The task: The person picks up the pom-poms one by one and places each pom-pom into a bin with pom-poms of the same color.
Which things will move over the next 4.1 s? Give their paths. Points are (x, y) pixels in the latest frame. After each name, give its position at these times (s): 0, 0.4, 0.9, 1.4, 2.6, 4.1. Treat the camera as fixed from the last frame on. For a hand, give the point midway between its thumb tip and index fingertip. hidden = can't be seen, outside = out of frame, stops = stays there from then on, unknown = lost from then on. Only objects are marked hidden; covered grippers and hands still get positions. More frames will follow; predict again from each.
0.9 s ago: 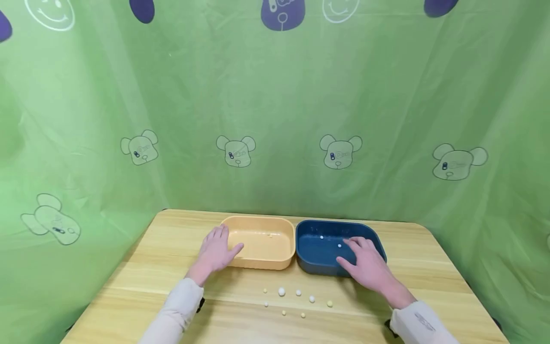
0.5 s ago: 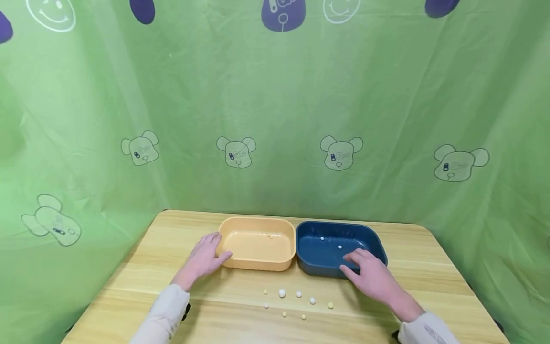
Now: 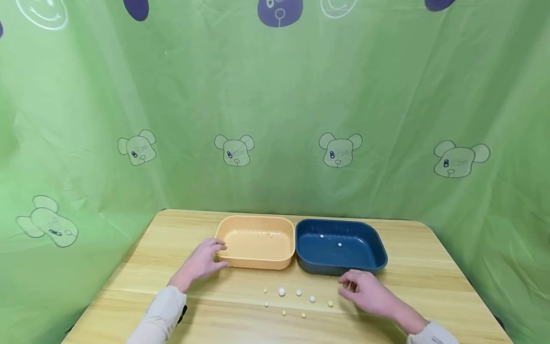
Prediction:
yellow pom-pom: (330, 303) (330, 303) (330, 303) (330, 303) (325, 299) (285, 246)
right hand: (350, 284) (347, 304) (345, 305) (343, 303) (337, 300) (298, 247)

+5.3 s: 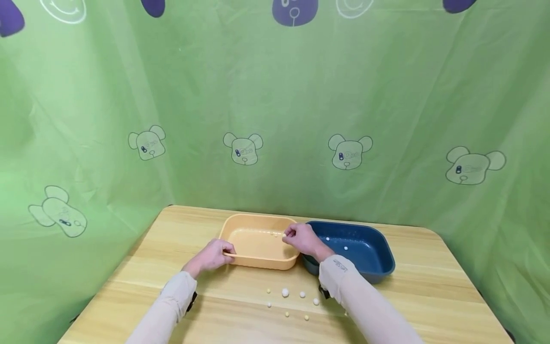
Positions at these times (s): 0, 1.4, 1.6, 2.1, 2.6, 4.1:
yellow pom-pom: (284, 235) (284, 246) (284, 246) hidden hidden hidden
right hand: (297, 236) (298, 231) (299, 231) (301, 231) (307, 240) (326, 318)

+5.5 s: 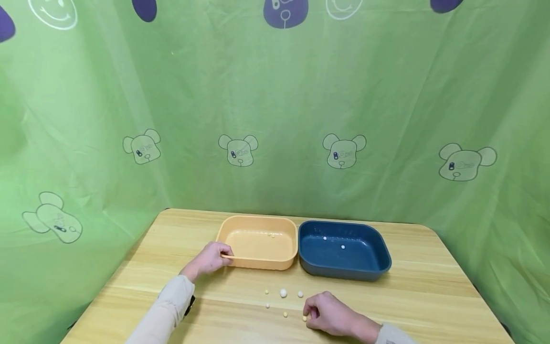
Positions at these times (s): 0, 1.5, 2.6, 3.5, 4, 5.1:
yellow pom-pom: (305, 318) (304, 317) (296, 286) (286, 258) (284, 253) (283, 250)
right hand: (319, 318) (316, 319) (309, 287) (299, 259) (297, 254) (295, 249)

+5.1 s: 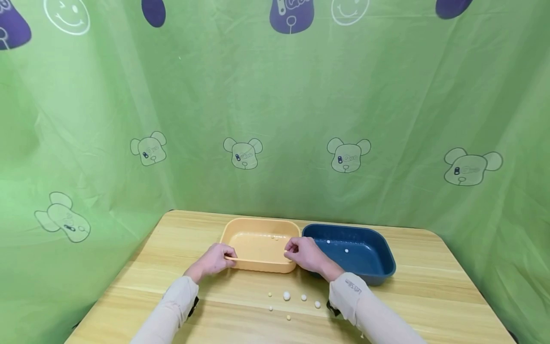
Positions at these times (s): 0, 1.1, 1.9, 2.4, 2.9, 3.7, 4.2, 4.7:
yellow pom-pom: (286, 252) (287, 245) (287, 239) (287, 238) hidden hidden hidden hidden
right hand: (299, 251) (299, 244) (300, 239) (300, 237) (300, 236) (302, 238) (306, 266) (304, 302)

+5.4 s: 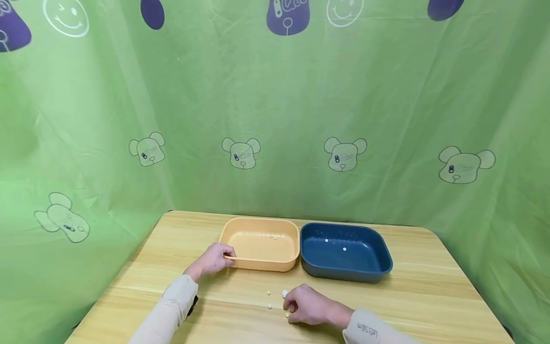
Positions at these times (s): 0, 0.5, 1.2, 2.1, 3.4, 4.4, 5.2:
yellow pom-pom: (287, 314) (287, 315) (287, 316) (288, 300) (289, 253) (287, 243) (287, 238)
right hand: (300, 313) (300, 314) (302, 315) (301, 300) (300, 252) (299, 243) (300, 238)

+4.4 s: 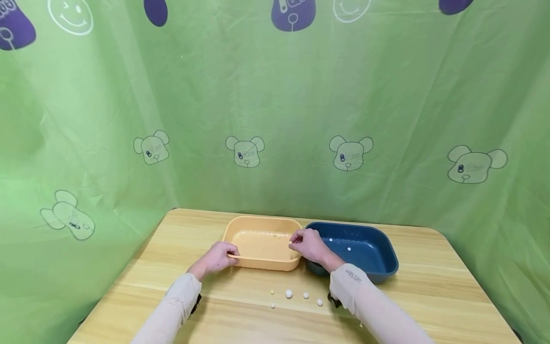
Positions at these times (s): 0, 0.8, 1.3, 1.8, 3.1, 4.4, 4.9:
right hand: (302, 243) (304, 238) (304, 235) (304, 233) (294, 264) (286, 290) (286, 291)

